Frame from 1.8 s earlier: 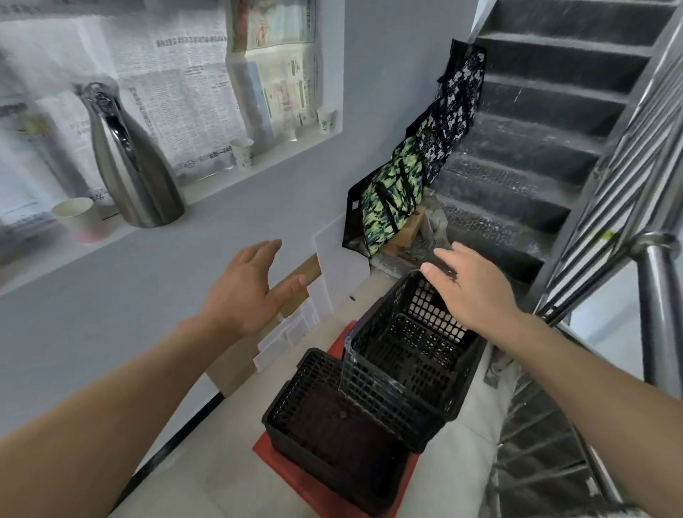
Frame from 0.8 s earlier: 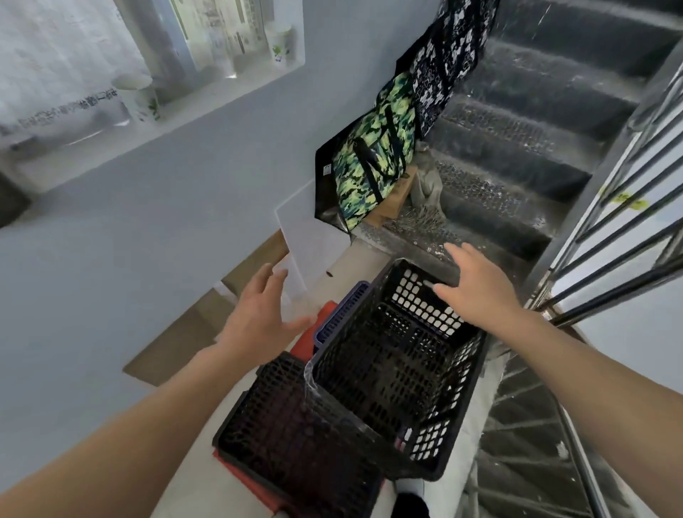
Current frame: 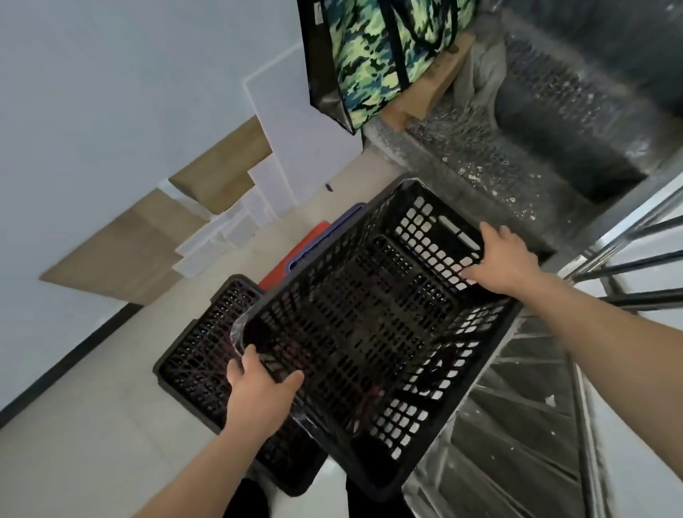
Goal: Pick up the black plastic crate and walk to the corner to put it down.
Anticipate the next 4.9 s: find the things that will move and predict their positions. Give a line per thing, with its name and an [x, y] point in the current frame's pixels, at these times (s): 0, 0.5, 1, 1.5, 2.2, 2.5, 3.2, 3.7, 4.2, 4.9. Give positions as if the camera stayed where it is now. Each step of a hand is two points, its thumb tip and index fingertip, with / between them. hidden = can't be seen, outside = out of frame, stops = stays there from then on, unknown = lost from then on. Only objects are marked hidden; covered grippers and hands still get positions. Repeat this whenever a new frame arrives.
black plastic crate with worn corners: [379, 331] [379, 331] [355, 342] [338, 335] [332, 334] [328, 339] [315, 356] [284, 362] [200, 361] outside
left hand: [300, 368]/[251, 343] [301, 362]/[258, 344] [241, 334]/[209, 320] [212, 338]/[191, 322] [224, 327]/[201, 306] [213, 336]/[187, 319] [180, 366]/[160, 353] [26, 418]/[41, 393] outside outside
right hand: [459, 275]/[482, 222] [453, 276]/[479, 226] [452, 259]/[482, 246] [430, 312]/[458, 299] [434, 307]/[453, 318] [425, 319]/[455, 319] [402, 325]/[420, 326] [355, 309]/[383, 311] [217, 293]/[276, 276] outside

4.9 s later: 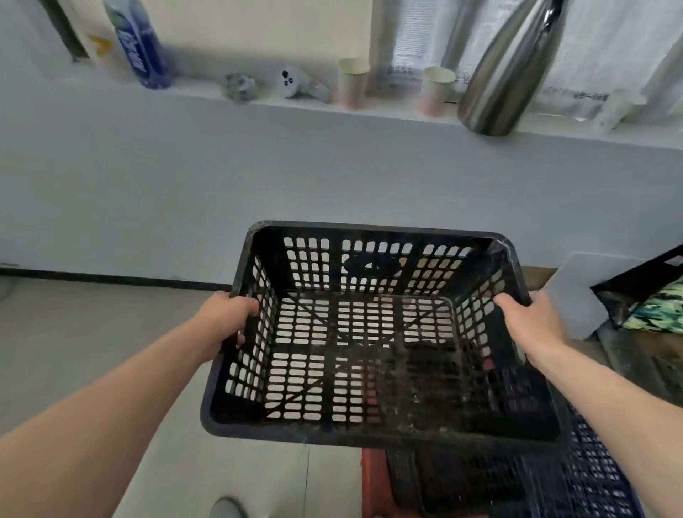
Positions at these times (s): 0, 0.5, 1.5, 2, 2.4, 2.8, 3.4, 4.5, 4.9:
black plastic crate with worn corners: [379, 340] [182, 338] outside outside outside outside outside stops
left hand: [253, 315]/[252, 312] outside outside outside outside outside outside outside outside
right hand: [501, 293]/[512, 304] [253, 251]/[277, 257] outside outside outside outside outside outside outside

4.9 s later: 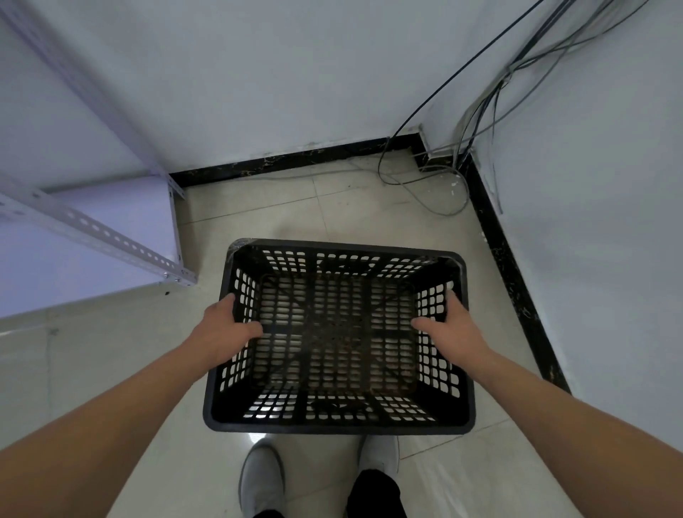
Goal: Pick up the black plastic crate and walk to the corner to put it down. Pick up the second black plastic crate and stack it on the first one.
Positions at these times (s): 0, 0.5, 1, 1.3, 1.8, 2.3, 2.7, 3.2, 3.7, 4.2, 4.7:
left hand: [269, 329]/[245, 309] [218, 333]/[204, 258] [166, 337]/[166, 196] [117, 366]/[130, 141] unknown
right hand: [409, 319]/[436, 292] [405, 350]/[457, 267] [451, 411]/[535, 236] [563, 470]/outside unknown

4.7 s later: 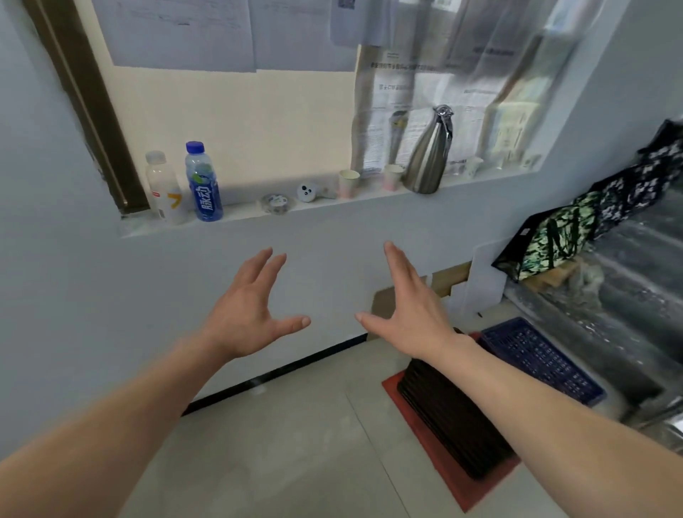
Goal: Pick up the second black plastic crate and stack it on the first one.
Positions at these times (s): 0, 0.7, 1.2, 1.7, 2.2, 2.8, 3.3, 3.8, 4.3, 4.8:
black plastic crate with fine mesh: [457, 417] [457, 417] [457, 417] [457, 417] [457, 417] [457, 417] [476, 382] [479, 374] [475, 368] [470, 370]
left hand: [308, 316]/[282, 250] [455, 292]/[418, 242] [519, 279]/[491, 236] [517, 272]/[506, 239] [492, 299]/[483, 279] [468, 347]/[454, 333] [457, 351]/[440, 339] [446, 332]/[440, 334] [445, 318]/[445, 333] [437, 317]/[429, 334]
right hand: [355, 310]/[388, 236] [510, 305]/[529, 291] [591, 294]/[599, 290] [597, 298]/[607, 291] [555, 336]/[567, 333] [529, 394]/[543, 398] [521, 409]/[533, 416] [547, 416]/[535, 421] [547, 416]/[527, 418] [531, 417]/[522, 423]

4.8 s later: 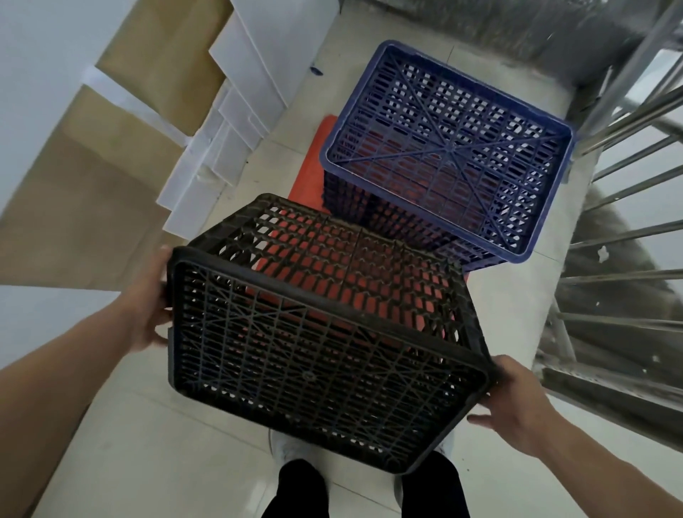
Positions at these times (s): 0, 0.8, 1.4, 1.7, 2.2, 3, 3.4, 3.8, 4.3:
black plastic crate with fine mesh: [326, 333] [341, 300] [321, 335] [321, 345] [318, 328] [306, 334] [366, 221] [483, 85] [480, 114]
left hand: [170, 246]/[195, 286] [185, 285]/[192, 289] [219, 286]/[214, 273] [212, 257]/[206, 274] [174, 258]/[187, 279] [52, 297]/[30, 295] outside outside [316, 99]/[317, 78]
right hand: [486, 366]/[468, 366] [451, 399]/[445, 390] [446, 348]/[446, 346] [472, 329]/[454, 340] [476, 354]/[453, 367] [521, 412]/[506, 397] outside outside outside

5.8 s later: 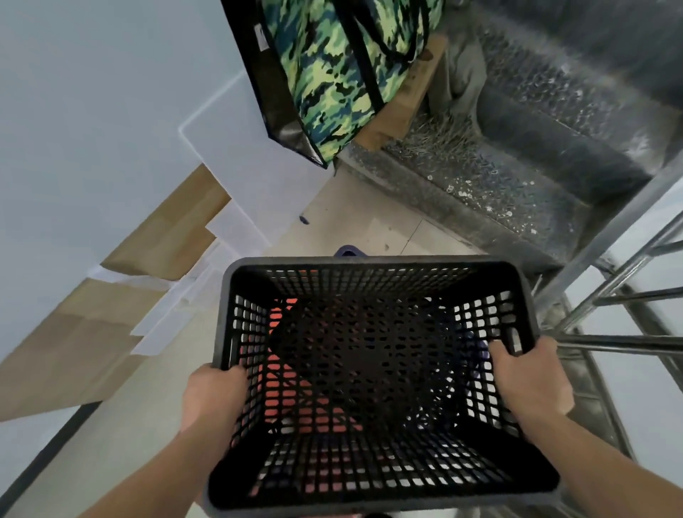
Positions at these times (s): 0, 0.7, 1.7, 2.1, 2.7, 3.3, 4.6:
black plastic crate with fine mesh: [376, 382] outside hidden hidden hidden hidden hidden
left hand: [234, 375]/[233, 380] outside unknown
right hand: [494, 343]/[527, 354] [505, 358]/[494, 372] unknown

